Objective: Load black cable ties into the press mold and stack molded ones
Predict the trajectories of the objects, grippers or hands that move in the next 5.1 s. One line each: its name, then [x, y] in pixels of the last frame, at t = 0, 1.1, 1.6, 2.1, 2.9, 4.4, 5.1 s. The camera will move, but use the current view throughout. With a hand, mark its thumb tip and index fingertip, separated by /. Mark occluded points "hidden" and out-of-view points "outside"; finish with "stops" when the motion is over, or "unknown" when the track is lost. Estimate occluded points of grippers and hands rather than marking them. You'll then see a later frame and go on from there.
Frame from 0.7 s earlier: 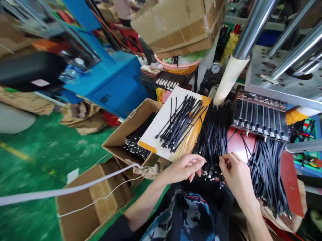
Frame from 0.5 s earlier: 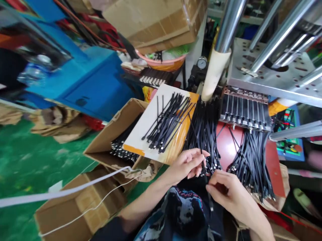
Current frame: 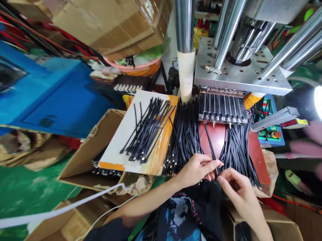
pair of black cable ties: [212, 151] [216, 167] [208, 146] [205, 110] [207, 103] stops
left hand: [221, 161]/[222, 170] [228, 158]/[230, 161] [216, 119]/[216, 122] [199, 98]/[201, 90] [205, 126]/[209, 114] [185, 135]/[176, 144] [220, 161]/[213, 172]
right hand: [221, 177]/[222, 185] [218, 165]/[216, 172] [204, 167]/[209, 177] [204, 99]/[209, 106] [212, 101]/[210, 98] [231, 151]/[234, 156] [209, 185]/[210, 188]

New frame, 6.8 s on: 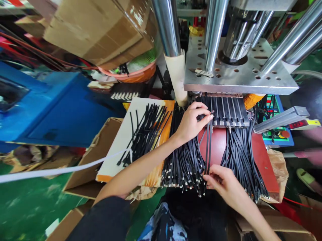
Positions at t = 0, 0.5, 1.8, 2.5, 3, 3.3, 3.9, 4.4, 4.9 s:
pair of black cable ties: [209, 147] [211, 120] [212, 107] [214, 107] stops
pair of black cable ties: hidden hidden hidden [210, 160] [215, 155] [216, 154] [216, 152] [218, 152] [227, 175]
left hand: [211, 115]/[211, 118] [208, 124]/[215, 118] [215, 99]/[215, 94] [220, 179]/[222, 182] [224, 169]/[223, 169] [224, 170]/[223, 172] [226, 165]/[225, 169] [226, 165]/[226, 168] [232, 192]/[237, 208]
right hand: [205, 172]/[212, 183] [209, 104]/[215, 106] [223, 94]/[219, 92] [238, 169]/[244, 178] [225, 170]/[231, 181] [228, 171]/[232, 180] [228, 168]/[232, 176] [230, 181]/[235, 195] [235, 208]/[226, 189]

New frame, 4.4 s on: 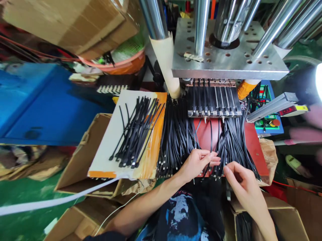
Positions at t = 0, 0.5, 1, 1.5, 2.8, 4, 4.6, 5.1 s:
pair of black cable ties: [211, 142] [219, 163] [225, 172] [225, 165] [218, 154] [222, 103] [221, 97] [220, 94]
left hand: [219, 153]/[219, 158] [224, 178]/[229, 192] [222, 170]/[219, 183] [223, 190]/[222, 202] [229, 146]/[225, 149] [217, 118]/[219, 111] [224, 109]/[220, 94] [218, 90]/[217, 88]
right hand: [223, 168]/[228, 181] [226, 191]/[219, 176] [227, 183]/[219, 177] [223, 167]/[220, 170] [213, 159]/[213, 162] [217, 91]/[218, 92] [229, 100]/[221, 90] [229, 87]/[225, 84]

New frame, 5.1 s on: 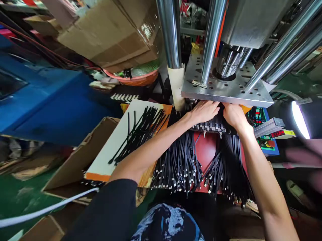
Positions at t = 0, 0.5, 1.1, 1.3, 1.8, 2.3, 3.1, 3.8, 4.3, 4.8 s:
pair of black cable ties: hidden hidden [218, 181] [222, 180] [217, 180] [210, 160] [224, 125] [228, 119] stops
left hand: [218, 110]/[217, 108] [194, 149]/[188, 156] [217, 202]/[206, 210] [213, 218]/[201, 224] [231, 172]/[232, 179] [230, 131]/[225, 137] [224, 134]/[225, 129] [230, 123]/[229, 112] [229, 110]/[228, 109] [169, 192]/[170, 198]
right hand: [227, 108]/[225, 105] [225, 161]/[227, 169] [216, 193]/[216, 198] [223, 179]/[219, 187] [221, 185]/[214, 180] [209, 178]/[212, 189] [227, 114]/[228, 115] [236, 119]/[228, 109] [235, 111]/[227, 101] [243, 201]/[244, 203]

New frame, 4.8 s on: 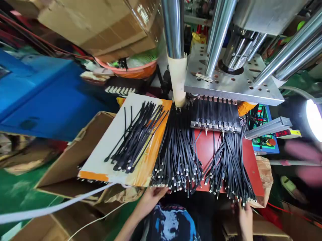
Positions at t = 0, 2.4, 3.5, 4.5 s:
left hand: [169, 189]/[170, 194] [156, 170]/[161, 171] stops

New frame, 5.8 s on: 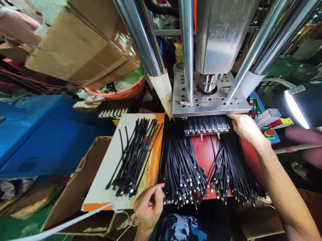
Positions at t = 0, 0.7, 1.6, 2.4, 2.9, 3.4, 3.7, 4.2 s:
bunch of molded black cable ties: [207, 124] [207, 124] [207, 124] [207, 124] [207, 124] [207, 124] [202, 118] [224, 199]

